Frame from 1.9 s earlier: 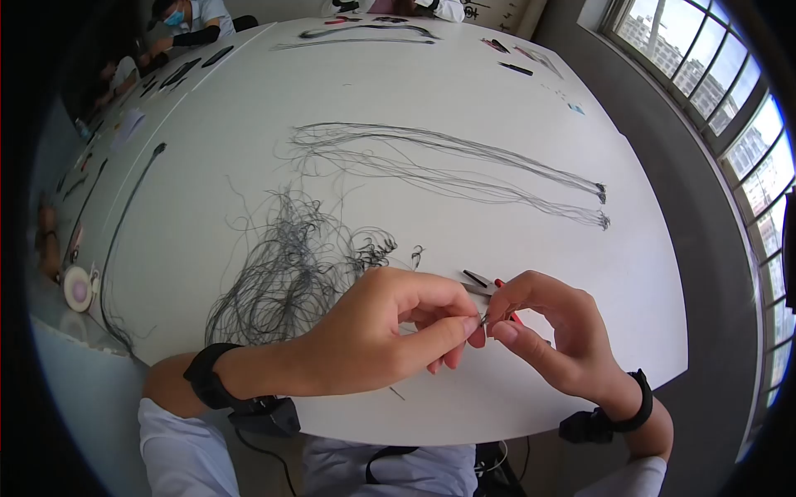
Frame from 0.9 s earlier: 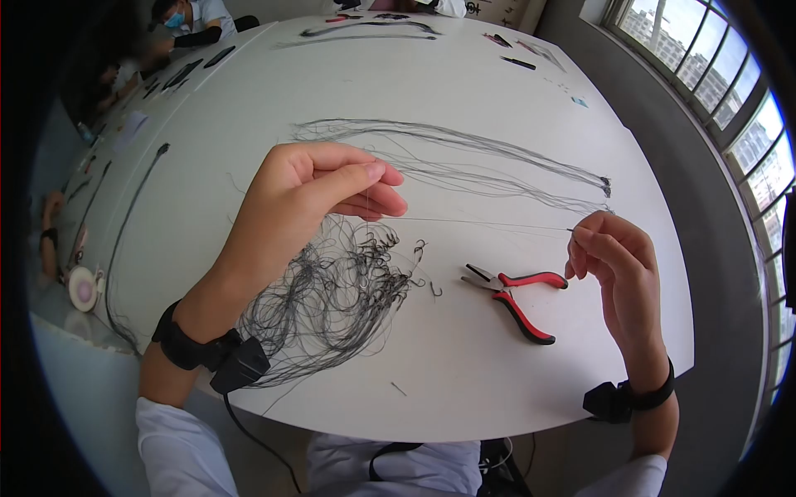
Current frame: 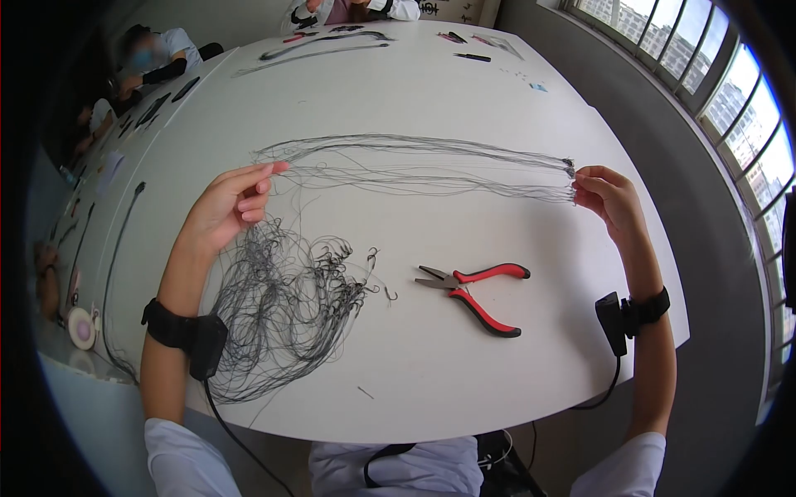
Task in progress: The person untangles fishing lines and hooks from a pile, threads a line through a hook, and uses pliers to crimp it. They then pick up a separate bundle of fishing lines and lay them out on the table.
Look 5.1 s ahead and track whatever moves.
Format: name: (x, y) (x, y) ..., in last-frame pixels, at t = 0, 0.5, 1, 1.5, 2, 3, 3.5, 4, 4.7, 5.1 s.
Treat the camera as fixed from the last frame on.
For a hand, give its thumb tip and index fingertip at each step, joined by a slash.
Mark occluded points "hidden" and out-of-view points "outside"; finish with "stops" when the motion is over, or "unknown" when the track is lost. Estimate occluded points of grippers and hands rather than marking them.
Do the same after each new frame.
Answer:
single fishing line with hook: (429, 158) (411, 177) hidden hidden hidden hidden hidden hidden hidden hidden
bundle of straightened fishing lines: (429, 183) (429, 183) (429, 183) (429, 183) (437, 194) (432, 184) (426, 174) (416, 171) (417, 170) (417, 177)
left hand: (267, 166)/(282, 166) (239, 168)/(251, 164) (274, 165)/(282, 150) (385, 200)/(398, 152) (367, 184)/(367, 171) (333, 165)/(330, 161) (302, 156)/(301, 153) (266, 157)/(270, 151) (279, 163)/(283, 151) (280, 161)/(285, 151)
right hand: (582, 172)/(575, 172) (578, 190)/(576, 190) (574, 187)/(577, 177) (565, 212)/(559, 177) (569, 197)/(570, 183) (575, 185)/(575, 182) (570, 177)/(570, 174) (570, 176)/(570, 172) (564, 162)/(565, 163) (549, 164)/(551, 163)

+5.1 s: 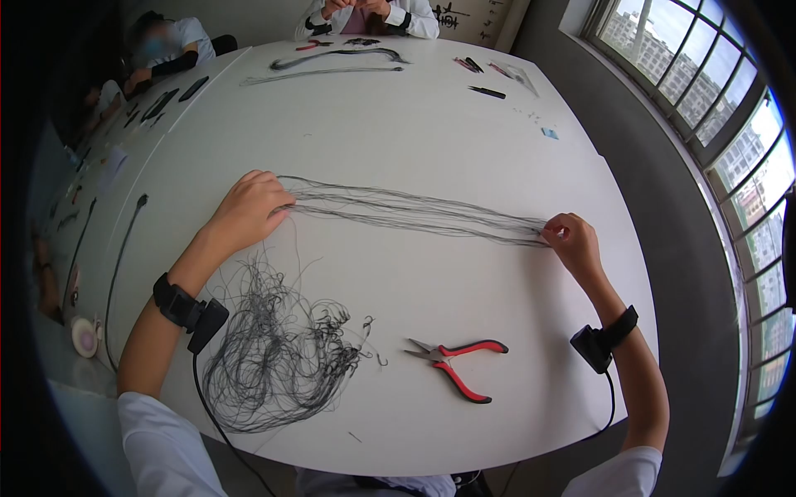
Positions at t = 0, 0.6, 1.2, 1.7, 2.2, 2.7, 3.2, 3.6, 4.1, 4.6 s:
right hand: (547, 233)/(549, 231) (548, 236)/(542, 230) (548, 240)/(544, 232) (558, 242)/(551, 236) (570, 246)/(563, 240) (573, 244)/(567, 239) (573, 236)/(571, 234) (565, 234)/(562, 232) stops

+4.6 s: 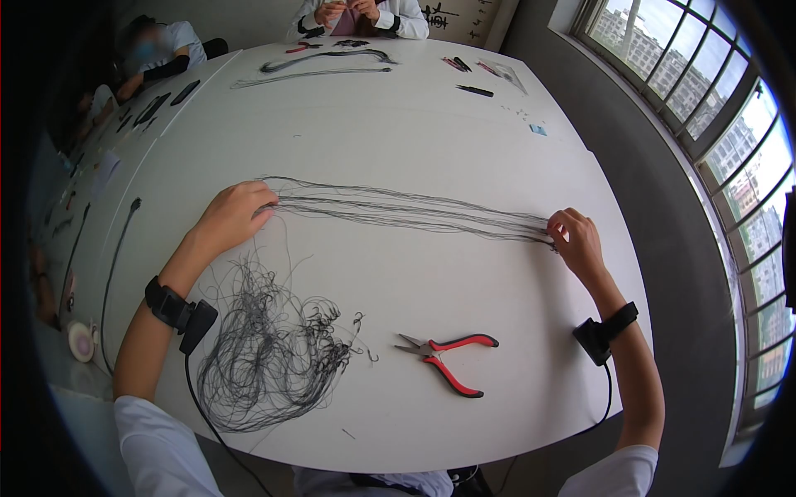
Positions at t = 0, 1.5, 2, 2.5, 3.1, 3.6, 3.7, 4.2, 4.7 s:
left hand: (266, 213)/(271, 202) (265, 213)/(268, 203) (265, 212)/(269, 203) (260, 209)/(264, 199) (283, 323)/(273, 303) (292, 429)/(276, 378) (287, 421)/(277, 370) (248, 348)/(267, 327) (338, 326)/(341, 314)
right hand: (553, 227)/(553, 228) (551, 234)/(552, 225) (553, 232)/(553, 229) (556, 228)/(555, 227) (477, 309)/(485, 305) (386, 388)/(361, 355) (383, 391)/(353, 357) (400, 360)/(384, 339) (405, 329)/(400, 320)

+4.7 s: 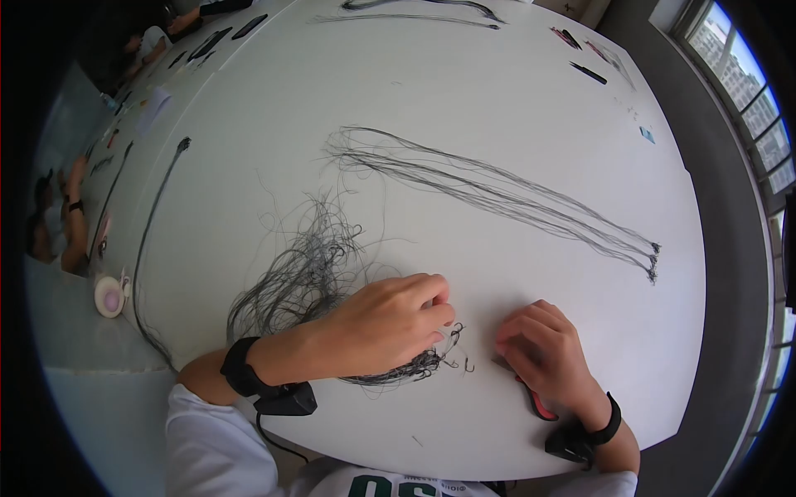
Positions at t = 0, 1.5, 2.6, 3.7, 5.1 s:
single fishing line with hook: hidden (484, 355) (471, 349) (507, 350) (456, 385)
left hand: (436, 337)/(443, 326) (468, 356)/(468, 351) (459, 301)/(466, 320) (460, 376)/(476, 382) (467, 358)/(482, 355)
right hand: (507, 349)/(508, 341) (507, 364)/(496, 359) (483, 392)/(482, 386) (581, 308)/(571, 322) (477, 428)/(468, 424)

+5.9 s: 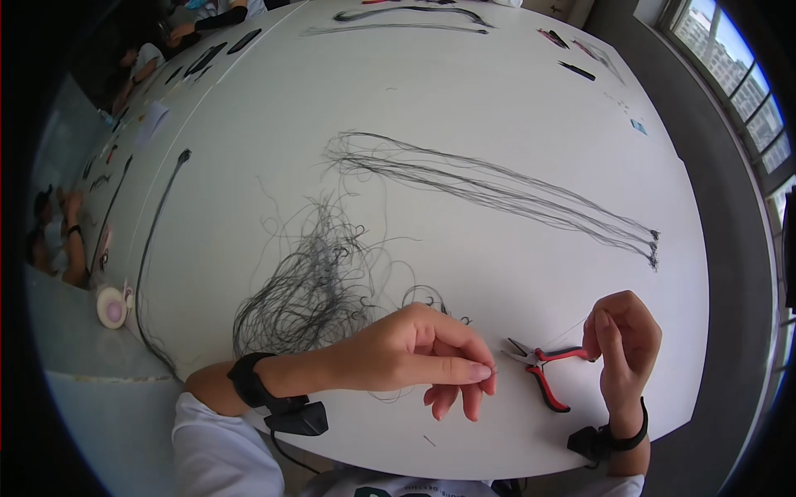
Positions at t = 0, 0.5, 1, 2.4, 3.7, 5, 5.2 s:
red and black pliers: (542, 363) (542, 363) (542, 363) (542, 363) (536, 337) (533, 347) (531, 346)
single fishing line with hook: (529, 349) (492, 326) (493, 376) (480, 334) (479, 324) stops
left hand: (472, 377)/(483, 391) (467, 320)/(472, 356) (479, 380)/(491, 384) (465, 344)/(473, 343) (461, 339)/(470, 332) (458, 330)/(466, 329) (460, 326)/(467, 327)
right hand: (597, 320)/(593, 327) (506, 381)/(507, 376) (499, 384)/(504, 372) (539, 370)/(559, 341) (521, 366)/(544, 347) (522, 360)/(544, 354) (520, 359)/(543, 354)

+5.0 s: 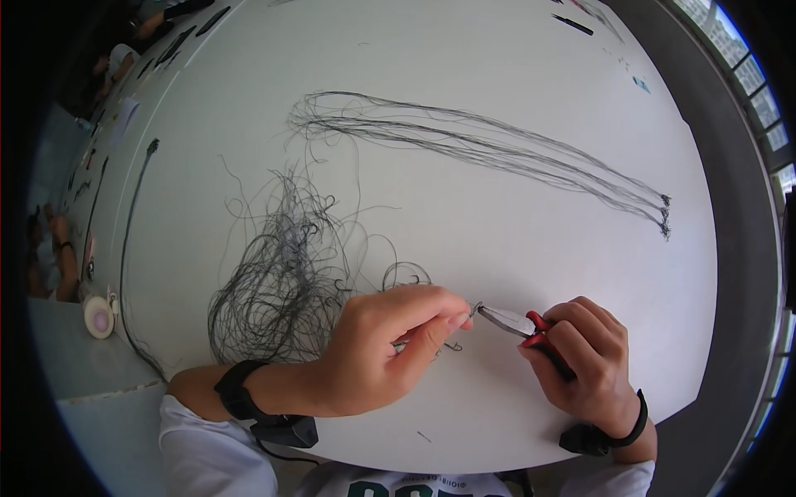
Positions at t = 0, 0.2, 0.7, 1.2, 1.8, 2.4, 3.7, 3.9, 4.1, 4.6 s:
single fishing line with hook: (473, 312) (472, 308) (469, 310) (496, 376) (485, 259) (503, 229) (429, 232) (408, 224) (400, 220) (255, 281)
left hand: (448, 319)/(457, 317) (450, 315)/(458, 315) (451, 320)/(456, 321) (478, 376)/(485, 379) (402, 239)/(421, 245) (320, 167)/(340, 179) (209, 226)/(213, 201) (200, 266)/(203, 252) (184, 312)/(186, 304) (163, 376)/(157, 369)
right hand: (526, 349)/(552, 344) (524, 347)/(551, 344) (531, 352)/(547, 340) (505, 389)/(521, 371) (631, 292)/(625, 292) (672, 281)/(666, 284) (677, 266)/(671, 274) (680, 271)/(677, 277) (675, 276)/(678, 288) (602, 356)/(605, 364)

